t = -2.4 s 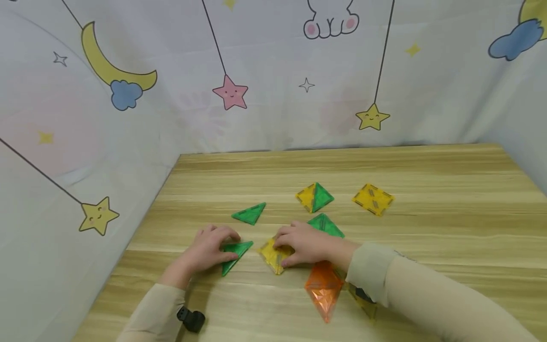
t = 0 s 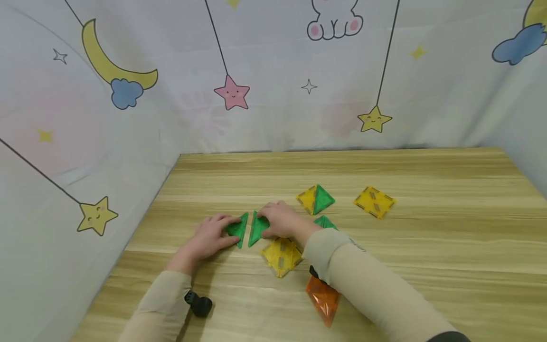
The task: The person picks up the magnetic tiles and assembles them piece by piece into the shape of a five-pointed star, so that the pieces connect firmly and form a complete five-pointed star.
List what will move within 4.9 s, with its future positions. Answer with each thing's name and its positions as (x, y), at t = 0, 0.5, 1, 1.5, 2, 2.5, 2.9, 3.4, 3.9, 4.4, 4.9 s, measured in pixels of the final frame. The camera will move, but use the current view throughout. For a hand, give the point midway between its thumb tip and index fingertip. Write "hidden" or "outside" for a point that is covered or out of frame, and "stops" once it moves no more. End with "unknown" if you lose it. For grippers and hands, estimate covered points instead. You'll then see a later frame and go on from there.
green triangle tile: (238, 229) (242, 227) (241, 218) stops
green triangle tile: (258, 228) (255, 226) (254, 219) stops
orange and yellow tile assembly: (325, 297) (325, 297) (325, 297) (325, 297) (325, 297) (325, 297) (357, 284) (352, 282) stops
left hand: (237, 228) (243, 230) (242, 221) (263, 221) (297, 258) (309, 282) (308, 282) (307, 283) (306, 284) (307, 285) (308, 273)
right hand: (254, 224) (257, 220) (298, 206) (328, 227) (352, 258) (365, 284) (360, 286) (357, 286) stops

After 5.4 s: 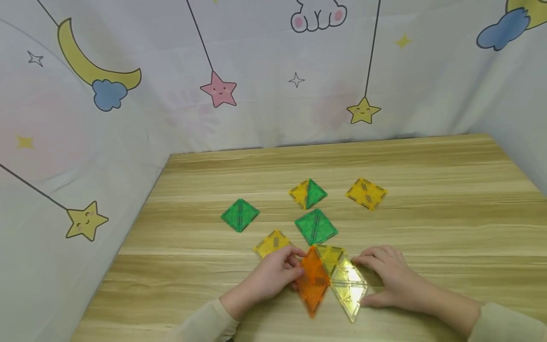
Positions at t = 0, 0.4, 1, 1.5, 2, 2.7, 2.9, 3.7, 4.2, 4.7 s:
orange and yellow tile assembly: (331, 278) (332, 276) (337, 272) (335, 267) (331, 265) (331, 265) (331, 265) (331, 267) (332, 276) (332, 282)
left hand: (301, 262) (301, 259) (302, 258) (301, 252) (310, 255) (309, 253) (310, 252) (312, 259) (310, 270) (312, 275)
right hand: (348, 277) (345, 263) (346, 248) (346, 244) (343, 249) (337, 260) (337, 259) (336, 261) (336, 269) (338, 276)

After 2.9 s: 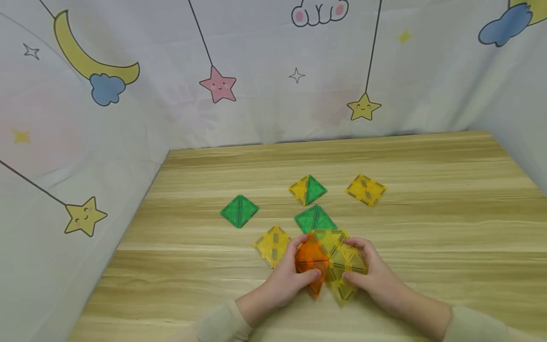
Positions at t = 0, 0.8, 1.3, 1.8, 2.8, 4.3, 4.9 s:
orange and yellow tile assembly: (331, 261) (331, 263) (332, 272) (332, 278) stops
left hand: (309, 248) (312, 255) (310, 266) (312, 271) (299, 220) (303, 221) (313, 213)
right hand: (337, 255) (335, 258) (335, 265) (337, 272) (324, 224) stops

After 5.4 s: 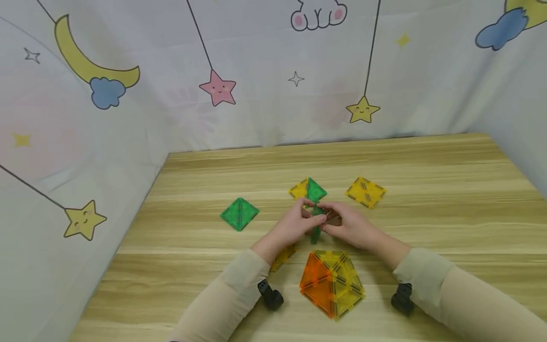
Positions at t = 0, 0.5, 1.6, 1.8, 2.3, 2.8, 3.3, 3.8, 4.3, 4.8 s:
green two-tile diamond: (317, 224) (323, 226) (330, 223) (331, 226) (332, 237) (330, 246) stops
yellow and green two-tile diamond: (308, 190) (308, 190) (308, 190) (308, 190) (308, 190) (308, 190) (308, 190) (308, 193) (310, 201) (309, 204)
left hand: (315, 209) (317, 209) (314, 212) (316, 214) (320, 224) (319, 228) (311, 215) (295, 196) (296, 199) (297, 205)
right hand: (313, 215) (315, 216) (328, 214) (329, 213) (327, 224) (324, 228) (323, 212) (316, 197) (317, 201) (316, 205)

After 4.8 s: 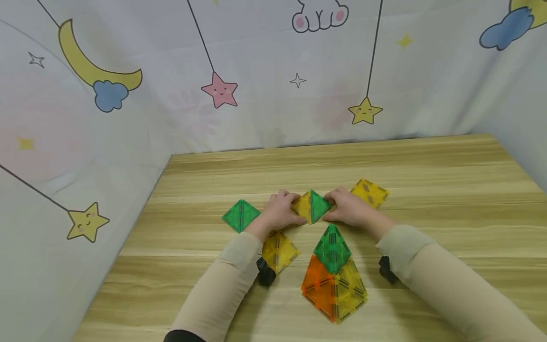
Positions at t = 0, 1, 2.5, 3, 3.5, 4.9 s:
orange and yellow tile assembly: (334, 288) (334, 288) (334, 288) (334, 288) (334, 288) (343, 274)
green two-tile diamond: (332, 249) (332, 249) (332, 249) (332, 249) (332, 249) (350, 240)
yellow and green two-tile diamond: (311, 206) (317, 203) (311, 246) (312, 253) (313, 258) (325, 234)
left hand: (299, 207) (301, 193) (292, 234) (292, 238) (286, 251) (285, 243)
right hand: (318, 207) (319, 187) (295, 223) (294, 233) (312, 232) (338, 221)

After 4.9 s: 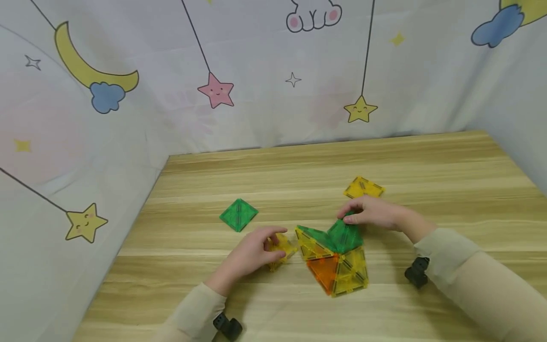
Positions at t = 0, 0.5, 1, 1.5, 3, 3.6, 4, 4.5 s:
yellow two-tile diamond: (279, 249) (275, 251) (275, 253) (283, 270) (279, 277) (285, 280) (294, 264) (292, 253)
orange and yellow tile assembly: (338, 270) (334, 250) stops
green two-tile diamond: (345, 237) (346, 220) stops
left hand: (282, 241) (273, 243) (271, 249) (276, 266) (271, 270) (281, 258) (285, 253) (282, 246)
right hand: (334, 218) (339, 204) (339, 208) (307, 275) (295, 275) (297, 253) (295, 238) (307, 244)

